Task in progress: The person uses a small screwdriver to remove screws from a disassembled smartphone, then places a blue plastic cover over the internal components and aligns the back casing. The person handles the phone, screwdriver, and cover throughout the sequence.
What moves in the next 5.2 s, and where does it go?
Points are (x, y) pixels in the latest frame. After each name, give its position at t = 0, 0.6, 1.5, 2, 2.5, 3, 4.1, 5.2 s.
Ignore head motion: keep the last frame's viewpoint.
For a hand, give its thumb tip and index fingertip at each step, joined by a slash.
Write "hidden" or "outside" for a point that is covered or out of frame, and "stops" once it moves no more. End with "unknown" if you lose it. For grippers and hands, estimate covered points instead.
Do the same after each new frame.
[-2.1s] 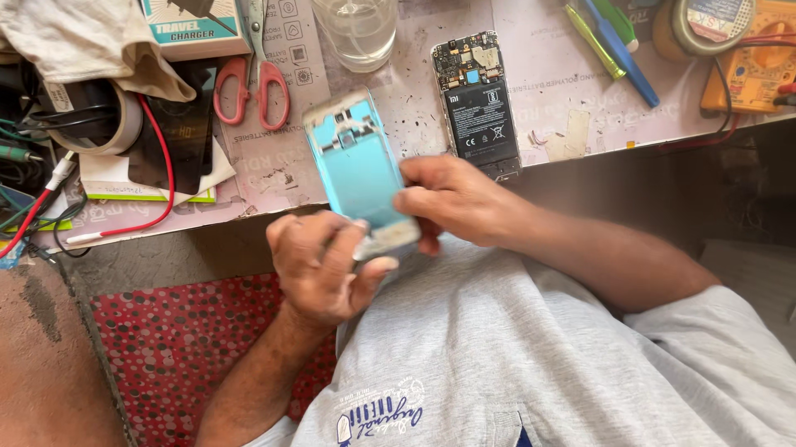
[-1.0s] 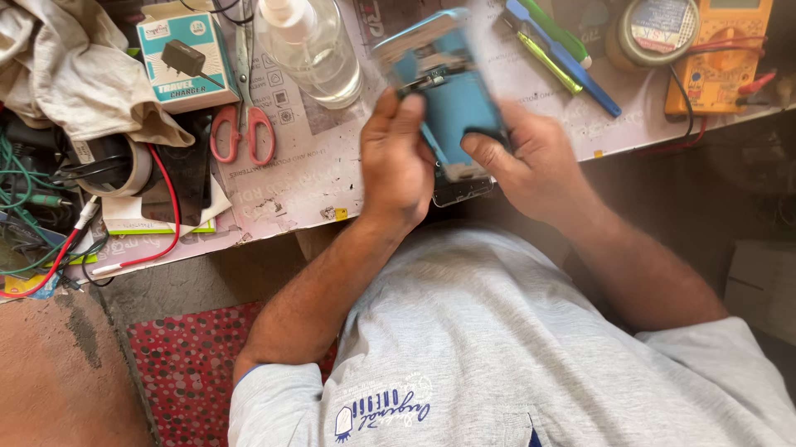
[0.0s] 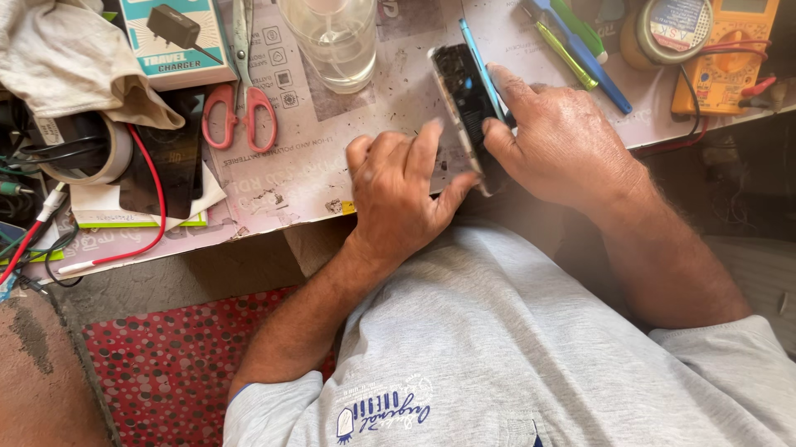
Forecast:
blue phone back cover: (481, 72) (498, 109) (465, 75) (469, 54) (479, 37) (487, 90) (477, 133) (480, 132)
opened smartphone body with black battery: (461, 112) (452, 129) (433, 91) hidden hidden hidden hidden hidden
left hand: (477, 178)/(433, 123) (444, 120)/(419, 77) (428, 86)/(443, 64) (370, 55)/(464, 17) (397, 59)/(476, 9) (468, 93)/(454, 70) (446, 144)/(442, 130) (445, 117)/(414, 125)
right hand: (491, 124)/(496, 61) (521, 108)/(524, 98) (466, 147)/(490, 77) (469, 123)/(494, 54) (475, 108)/(497, 38) (513, 113)/(531, 81) (501, 138)/(513, 121) (525, 129)/(526, 110)

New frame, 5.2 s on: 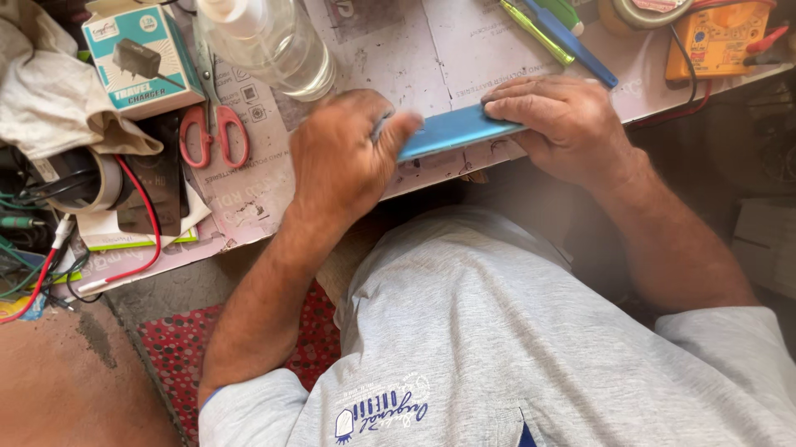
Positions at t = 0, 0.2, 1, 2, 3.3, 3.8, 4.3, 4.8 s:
blue phone back cover: (450, 129) (459, 121) (459, 117) (474, 129) (457, 122) (467, 115) (450, 132) (463, 119)
left hand: (412, 119)/(386, 129) (429, 145)/(419, 118) (439, 128)/(439, 109) (461, 144)/(461, 114) (437, 133)/(436, 114) (427, 147)/(424, 122) (433, 154)/(431, 120) (444, 136)/(438, 110)
right hand: (497, 120)/(491, 102) (492, 124)/(496, 102) (475, 123)/(481, 99) (464, 142)/(484, 107) (457, 131)/(465, 106) (487, 127)/(501, 103) (453, 145)/(476, 110) (474, 116)/(490, 97)

